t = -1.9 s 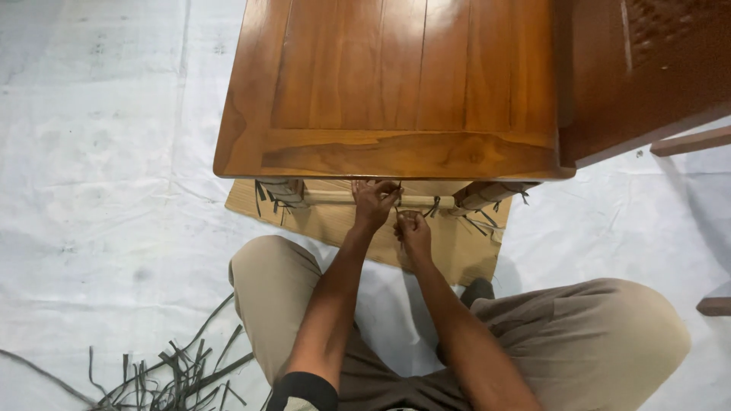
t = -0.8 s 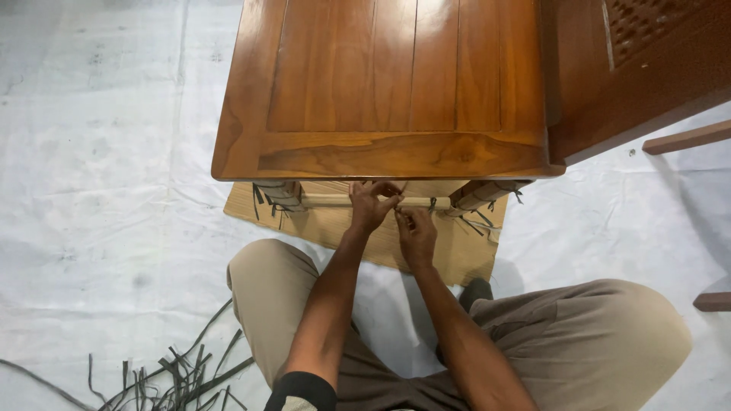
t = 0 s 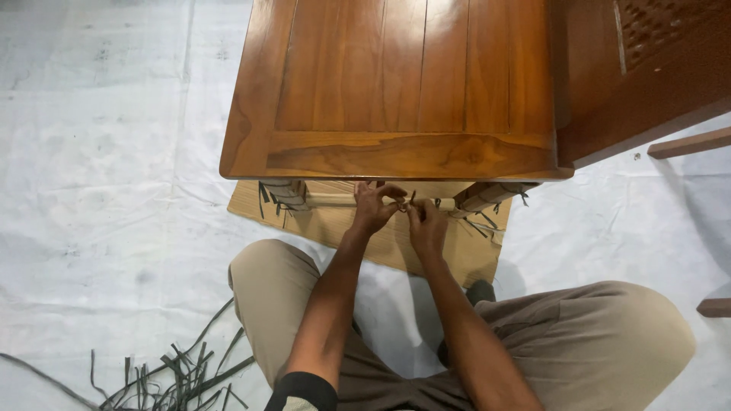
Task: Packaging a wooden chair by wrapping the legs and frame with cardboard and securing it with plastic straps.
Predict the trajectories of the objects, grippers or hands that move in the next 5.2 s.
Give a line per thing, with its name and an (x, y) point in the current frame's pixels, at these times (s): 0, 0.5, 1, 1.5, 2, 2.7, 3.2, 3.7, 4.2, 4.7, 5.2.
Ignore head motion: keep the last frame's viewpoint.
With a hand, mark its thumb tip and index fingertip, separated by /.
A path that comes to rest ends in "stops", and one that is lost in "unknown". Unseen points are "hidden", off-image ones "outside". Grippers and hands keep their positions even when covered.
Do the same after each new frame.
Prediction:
left hand: (403, 205)/(404, 195) (403, 203)/(403, 193) (400, 209)/(400, 201) (397, 199)/(396, 195) (393, 187)/(392, 186) (388, 184)/(386, 185) (396, 193)/(390, 192) (401, 195)/(398, 191) (398, 204)/(402, 199) stops
right hand: (408, 208)/(412, 207) (402, 210)/(405, 207) (407, 206)/(408, 209) (410, 204)/(410, 206) (405, 212)/(406, 212) (401, 217)/(400, 217) (408, 207)/(406, 209) (397, 207)/(399, 203) (405, 206)/(402, 207) (405, 204)/(410, 204) (401, 205)/(403, 203)

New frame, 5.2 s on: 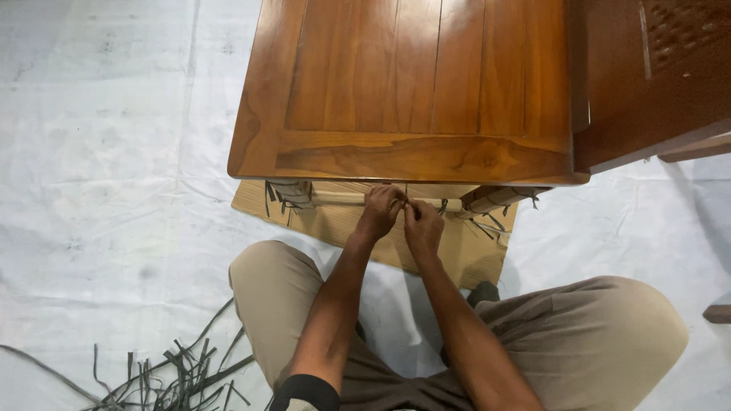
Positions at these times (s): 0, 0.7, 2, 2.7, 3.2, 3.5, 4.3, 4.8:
black plastic strap: (407, 200) (408, 201) (407, 203) (406, 205) (406, 212) (395, 223) stops
black plastic strap: hidden hidden hidden hidden hidden hidden (355, 258) (375, 265)
left hand: (404, 201)/(404, 199) (403, 201)/(404, 199) (400, 203)/(406, 201) (400, 200)/(403, 197) (401, 202)/(398, 196) (393, 194)/(394, 190) (349, 221)/(348, 217) (344, 217)/(345, 209)
right hand: (407, 206)/(409, 204) (409, 208)/(409, 205) (403, 208)/(405, 204) (405, 217)/(407, 219) (401, 226)/(403, 236) (385, 249)/(385, 244) (355, 288)/(356, 267) (381, 243)/(377, 237)

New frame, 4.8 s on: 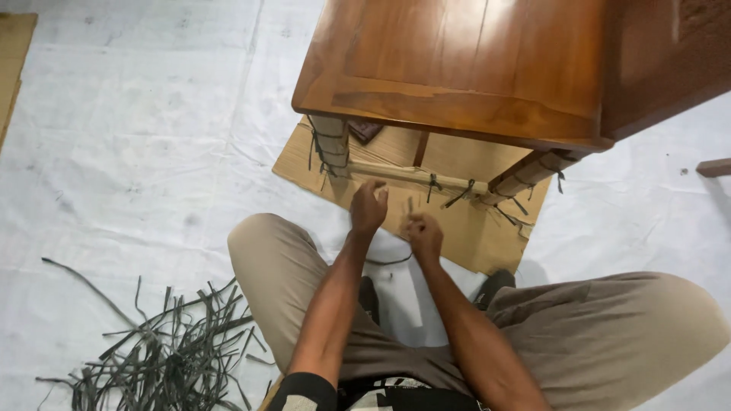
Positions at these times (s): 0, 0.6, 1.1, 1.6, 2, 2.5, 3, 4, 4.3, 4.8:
wooden chair: (474, 59) (475, 48) (478, 56) (510, 73) (519, 78) (518, 89) stops
black plastic strap: (405, 245) (547, 162) (555, 158) (596, 154) (602, 157) (489, 209) (437, 224) (430, 226) (436, 218) (448, 208)
left hand: (384, 192)/(385, 185) (358, 125)/(357, 113) (361, 136)/(356, 120) (413, 172)/(406, 151) (429, 184)/(413, 161) (430, 203)/(434, 187) (429, 205)/(428, 196) (427, 196)/(426, 196) (424, 194)/(423, 196) (421, 197)/(421, 199)
right hand: (414, 224)/(410, 218) (536, 160)/(582, 141) (549, 161)/(567, 143) (587, 155)/(603, 141) (595, 152)/(607, 143) (496, 198)/(509, 201) (441, 222)/(441, 228) (435, 219)/(430, 212) (438, 220)/(436, 221) (451, 205)/(452, 218)

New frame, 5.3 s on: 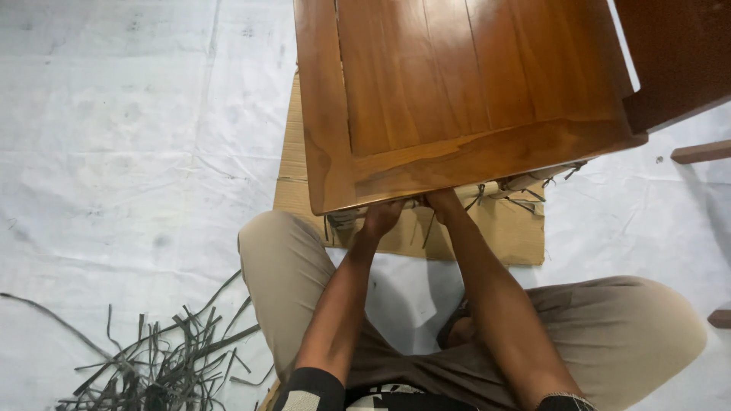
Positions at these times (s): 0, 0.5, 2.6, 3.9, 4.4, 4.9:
black plastic strap: (425, 223) (414, 202) (413, 211) (417, 216) (409, 209) (418, 209)
left hand: (401, 195)/(404, 196) (401, 202)/(410, 196) (389, 194)/(390, 190) (413, 207)/(410, 203) stops
right hand: (428, 168)/(424, 180) (440, 178)/(429, 191) (421, 219)/(422, 218) (422, 214)/(420, 214) (413, 218)/(412, 215) (423, 209)/(428, 207)

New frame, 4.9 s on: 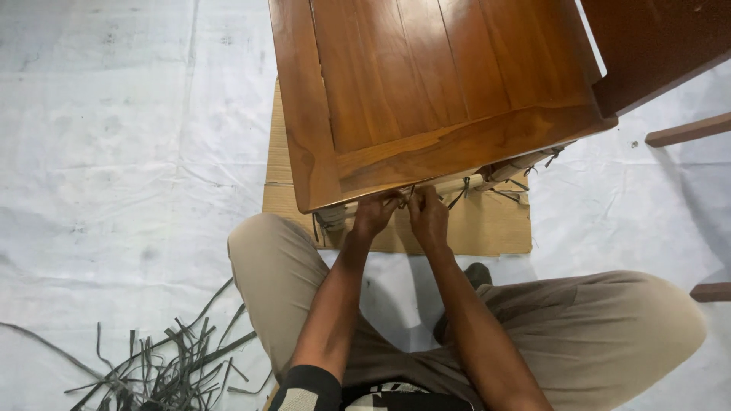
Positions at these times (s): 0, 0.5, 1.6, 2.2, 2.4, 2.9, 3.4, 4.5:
left hand: (402, 203)/(402, 198) (400, 200)/(397, 195) (394, 190)/(399, 187) (379, 192)/(382, 187) (377, 191)/(383, 183) (382, 190)/(390, 180) (383, 190)/(391, 183) (396, 197)/(398, 199)
right hand: (409, 198)/(414, 195) (403, 204)/(405, 204) (411, 198)/(412, 203) (408, 206)/(408, 212) (407, 208)/(407, 213) (406, 208)/(405, 213) (406, 209)/(404, 213) (405, 198)/(403, 201)

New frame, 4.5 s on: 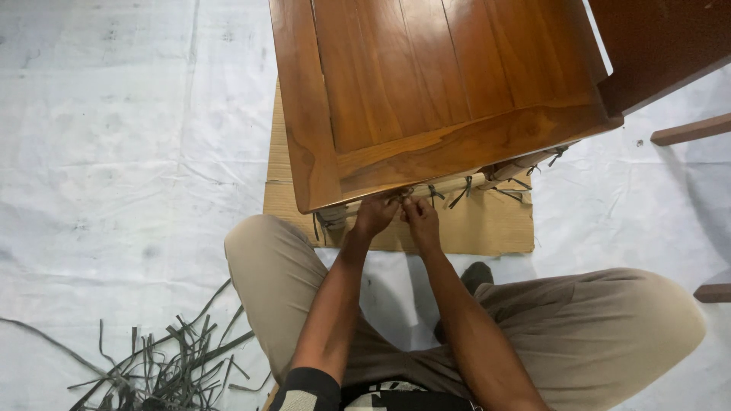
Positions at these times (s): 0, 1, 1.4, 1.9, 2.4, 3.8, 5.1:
right hand: (406, 199)/(403, 202) (410, 202)/(411, 203) (405, 203)/(405, 200) (408, 202)/(413, 201) (406, 202)/(406, 202) (407, 201)/(408, 204) (399, 215)/(401, 218)

